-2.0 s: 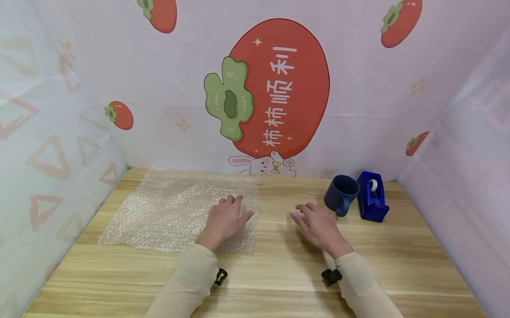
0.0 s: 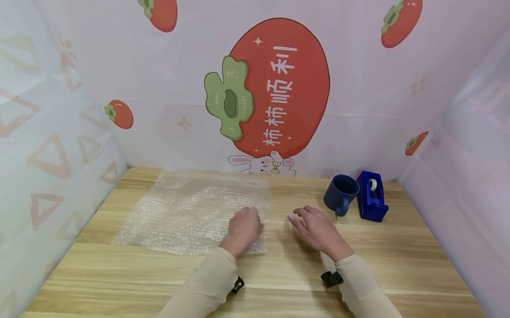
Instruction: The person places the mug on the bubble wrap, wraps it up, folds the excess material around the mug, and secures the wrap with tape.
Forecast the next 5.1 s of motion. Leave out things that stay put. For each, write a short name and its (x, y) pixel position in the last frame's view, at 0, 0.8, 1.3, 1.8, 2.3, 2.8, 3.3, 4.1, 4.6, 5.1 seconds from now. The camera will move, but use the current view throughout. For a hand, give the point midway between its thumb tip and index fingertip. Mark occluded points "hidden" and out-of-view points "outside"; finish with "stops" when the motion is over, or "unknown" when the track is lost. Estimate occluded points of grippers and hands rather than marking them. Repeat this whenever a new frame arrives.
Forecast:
clear bubble wrap sheet: (200, 212) (223, 218) (223, 218) (223, 218) (227, 218) (242, 218) (257, 218) (270, 217) stops
left hand: (256, 226) (278, 226) (266, 219) (251, 214) (238, 213) (236, 213) (236, 213) (233, 219) (232, 229) (233, 230)
right hand: (288, 216) (295, 224) (289, 223) (283, 221) (285, 220) (297, 218) (312, 216) (324, 215) (326, 215) (328, 214)

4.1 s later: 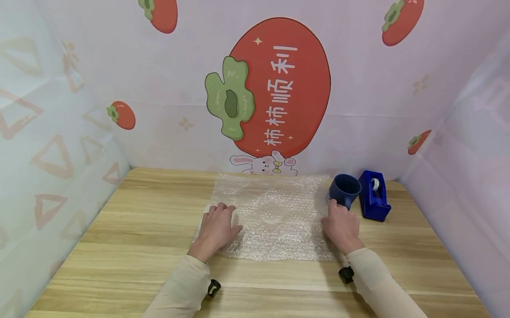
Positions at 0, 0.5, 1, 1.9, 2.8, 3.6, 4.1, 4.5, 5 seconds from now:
left hand: (234, 219) (234, 229) stops
right hand: (325, 215) (328, 215) (329, 214) (346, 203) (341, 205) stops

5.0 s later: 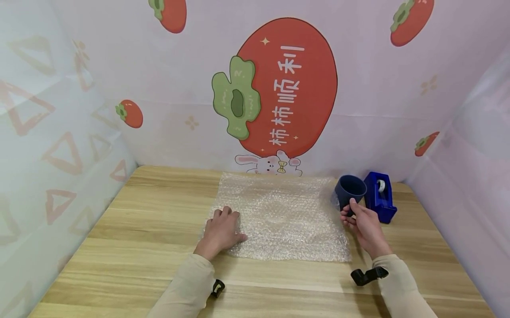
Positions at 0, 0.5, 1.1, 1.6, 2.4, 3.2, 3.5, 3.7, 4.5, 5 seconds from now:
dark blue mug: (351, 193) (351, 190) (350, 180) (342, 177) (311, 188) (289, 195) (283, 198) (281, 199) stops
right hand: (345, 205) (347, 203) (347, 197) (341, 195) (311, 206) (290, 213) (284, 215) (282, 217) (278, 220) (274, 218)

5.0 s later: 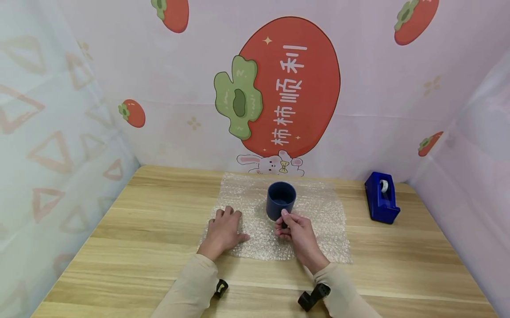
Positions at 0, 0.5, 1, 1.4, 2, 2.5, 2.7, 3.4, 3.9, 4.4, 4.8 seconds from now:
right hand: (276, 218) (273, 217) (271, 217) (274, 221) (305, 238) (319, 249) (321, 250) (327, 245) (338, 235) (329, 236) (331, 233)

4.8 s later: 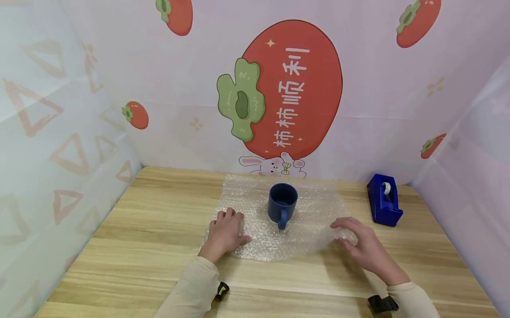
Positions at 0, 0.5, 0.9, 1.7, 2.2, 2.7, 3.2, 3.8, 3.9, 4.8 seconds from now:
clear bubble wrap sheet: (280, 217) (279, 217) (278, 216) (268, 216) (263, 215) stops
right hand: (333, 235) (331, 223) (323, 211) (300, 193) (285, 187) (276, 185) (271, 187) stops

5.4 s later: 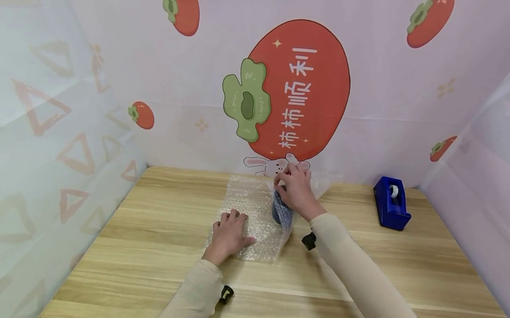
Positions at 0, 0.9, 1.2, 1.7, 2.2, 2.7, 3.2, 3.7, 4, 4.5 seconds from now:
right hand: (271, 187) (268, 197) (268, 198) stops

